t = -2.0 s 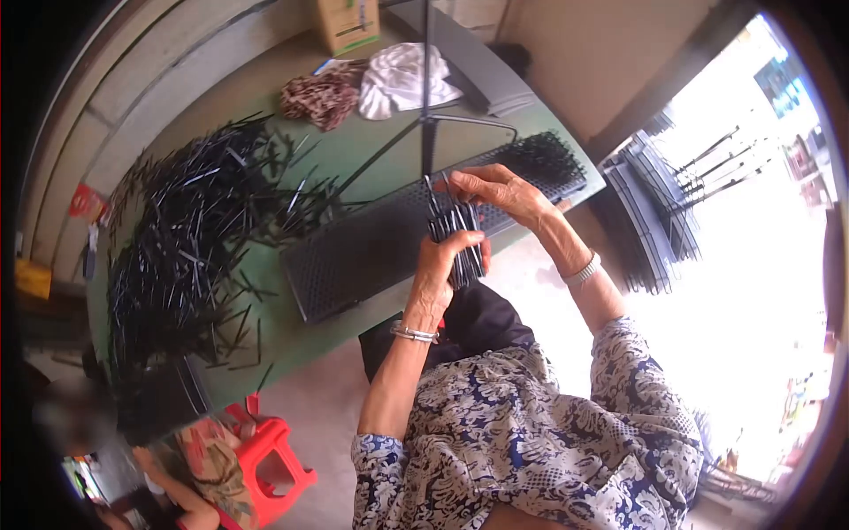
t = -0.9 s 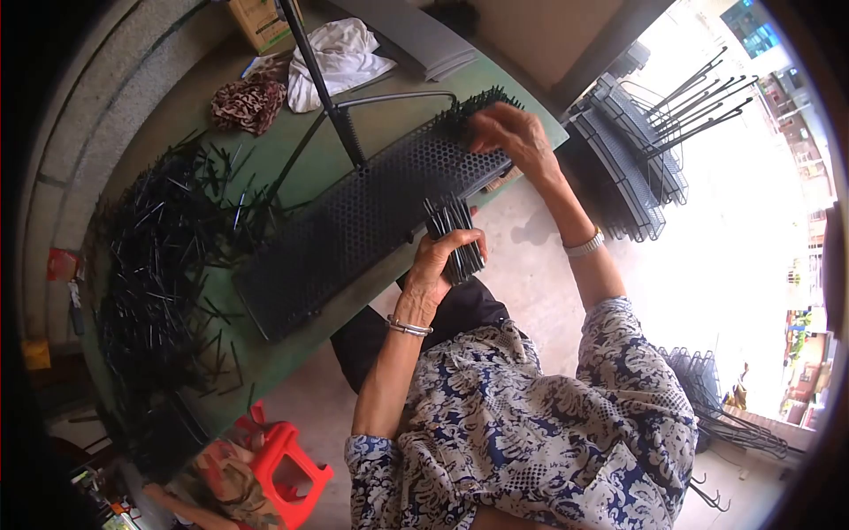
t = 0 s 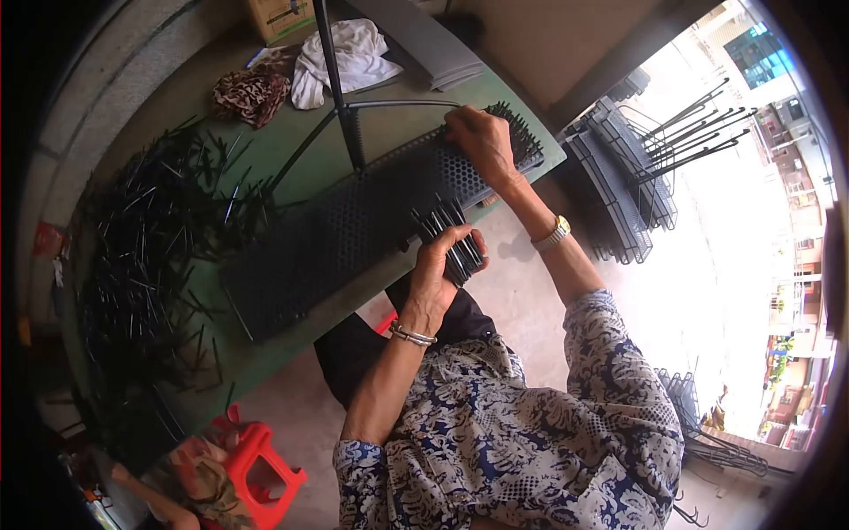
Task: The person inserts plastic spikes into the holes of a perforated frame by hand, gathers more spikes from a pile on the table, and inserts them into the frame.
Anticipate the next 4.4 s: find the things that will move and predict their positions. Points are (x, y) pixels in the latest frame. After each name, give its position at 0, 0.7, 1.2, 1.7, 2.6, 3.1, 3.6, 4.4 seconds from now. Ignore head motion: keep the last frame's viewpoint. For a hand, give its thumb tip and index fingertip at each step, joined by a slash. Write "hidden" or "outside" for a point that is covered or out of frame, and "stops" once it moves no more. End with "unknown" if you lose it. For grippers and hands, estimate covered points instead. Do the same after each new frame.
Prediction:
right hand: (451, 120)/(449, 118) (454, 188)/(456, 192) (459, 192)/(454, 194) (492, 128)/(487, 127) (466, 120)/(458, 115) (462, 132)/(456, 123) (451, 201)/(454, 202) (464, 201)/(461, 196)

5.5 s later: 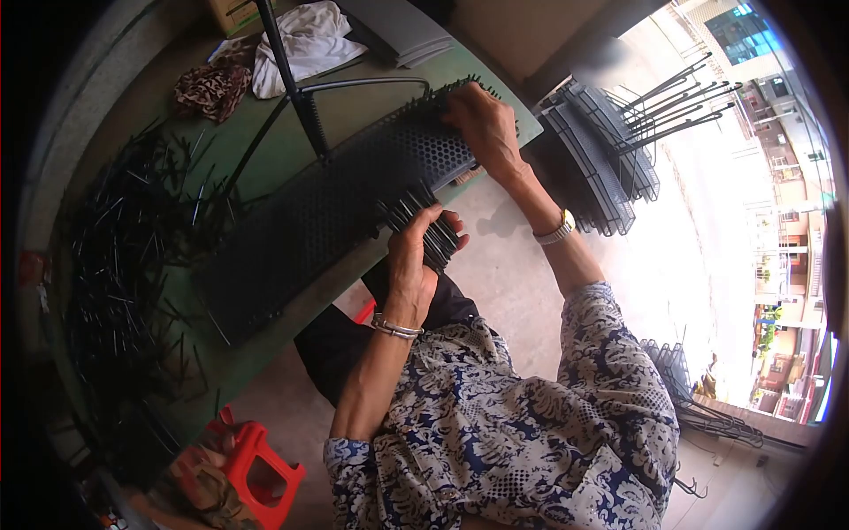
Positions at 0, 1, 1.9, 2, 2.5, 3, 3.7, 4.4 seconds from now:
right hand: (457, 103)/(455, 102) (436, 113)/(434, 99) (445, 180)/(444, 182) (451, 171)/(448, 173) (470, 110)/(468, 109) (467, 107)/(466, 102) (450, 115)/(447, 106) (444, 189)/(443, 192)

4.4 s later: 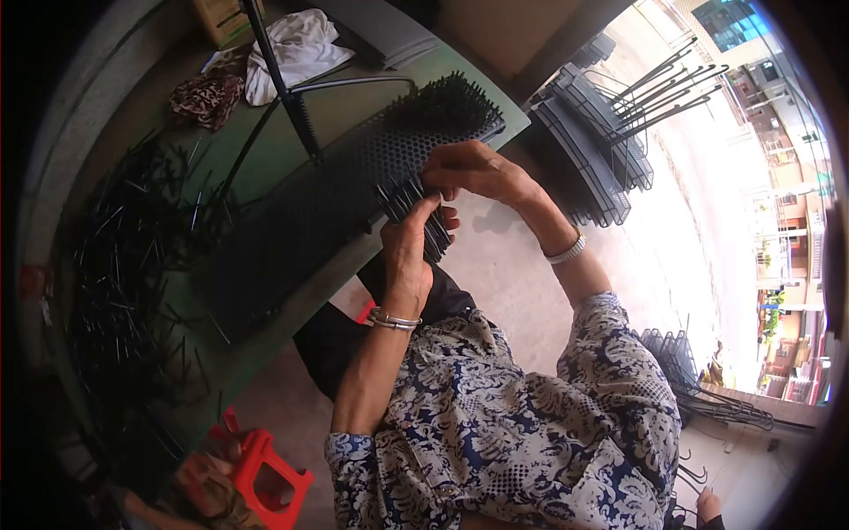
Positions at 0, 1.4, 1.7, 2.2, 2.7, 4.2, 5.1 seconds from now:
bundle of black plastic spikes: (417, 216) (424, 213) (426, 213) (423, 218) (428, 214) (435, 219) (439, 219)
left hand: (436, 194)/(438, 192) (449, 203)/(451, 201) (450, 204)/(452, 204) (437, 195)/(440, 197) (444, 199)/(442, 194) (452, 201)/(452, 205) (457, 203)/(456, 204)
right hand: (431, 179)/(431, 183) (455, 180)/(449, 184) (465, 172)/(459, 177) (485, 100)/(485, 100) (485, 107)/(484, 105) (473, 117)/(467, 108) (464, 131)/(468, 120)

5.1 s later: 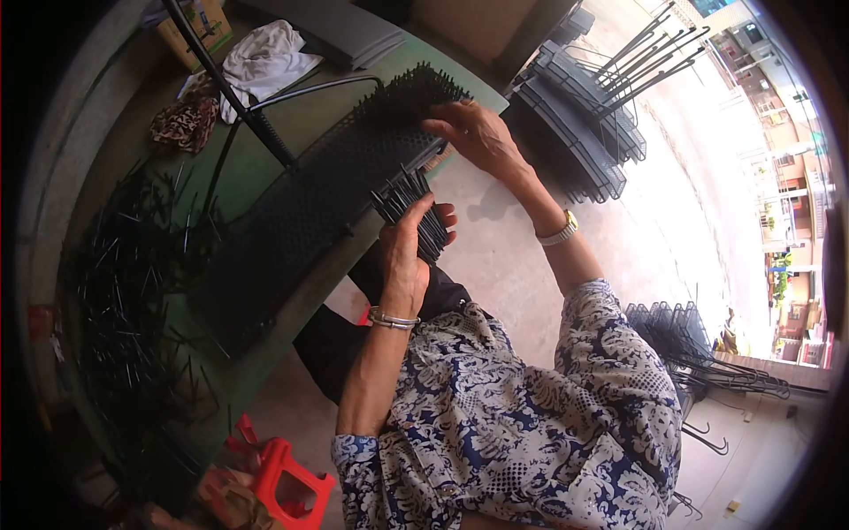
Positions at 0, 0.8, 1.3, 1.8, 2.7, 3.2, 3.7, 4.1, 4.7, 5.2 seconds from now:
few black plastic spikes: hidden hidden hidden hidden hidden (429, 198) (435, 156) hidden hidden hidden
right hand: (430, 122)/(434, 111) (437, 174)/(435, 178) (437, 102)/(436, 95) (429, 102)/(428, 98) (417, 166)/(412, 163) (424, 176)/(420, 178) (454, 121)/(450, 124) (449, 96)/(447, 94) (453, 101)/(454, 99) (448, 110)/(447, 107)

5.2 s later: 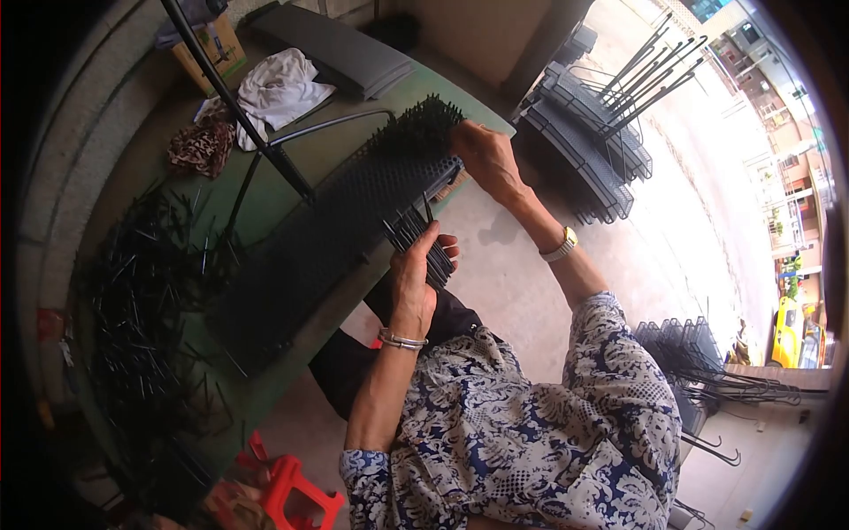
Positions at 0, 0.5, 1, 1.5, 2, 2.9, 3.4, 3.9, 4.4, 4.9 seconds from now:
bundle of black plastic spikes: (419, 246) (418, 243) (429, 247) (437, 254) (429, 259) (405, 263) (391, 265) (412, 276) (425, 218) (392, 223)
left hand: (435, 223)/(439, 230) (434, 222)/(436, 226) (450, 229)/(451, 231) (451, 232)/(452, 240) (443, 238)/(444, 245) (422, 255)/(425, 261) (432, 257)/(435, 259) (418, 254)/(426, 261) (431, 227)/(447, 215) (385, 242)/(415, 222)
right hand: (457, 143)/(456, 139) (447, 149)/(444, 145) (451, 194)/(446, 197) (472, 131)/(476, 131) (460, 138)/(469, 137) (678, 327)/(676, 153) unknown

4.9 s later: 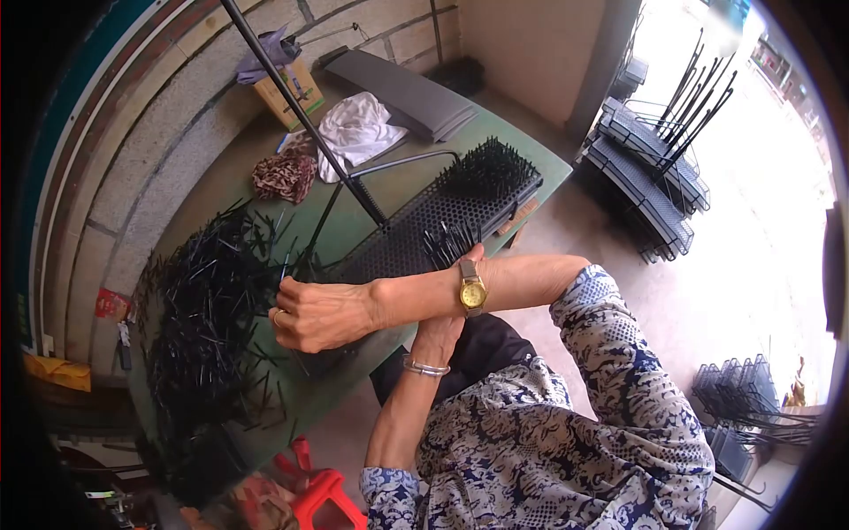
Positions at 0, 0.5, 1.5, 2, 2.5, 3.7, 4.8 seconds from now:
bundle of black plastic spikes: (452, 249) (455, 276) (465, 278) (467, 277) (459, 276) (450, 275) (446, 273)
left hand: (445, 265)/(473, 250) (471, 259)/(474, 263) (475, 258)/(478, 266) (482, 260)/(487, 267) (474, 258)/(480, 255) (467, 258)/(472, 256) (464, 256)/(467, 256)
right hand: (306, 339)/(297, 322) (471, 238)/(467, 228) (524, 179)/(524, 175) (497, 200)/(501, 189) (473, 241)/(474, 242) (464, 242)/(462, 243) (461, 238)/(459, 239)

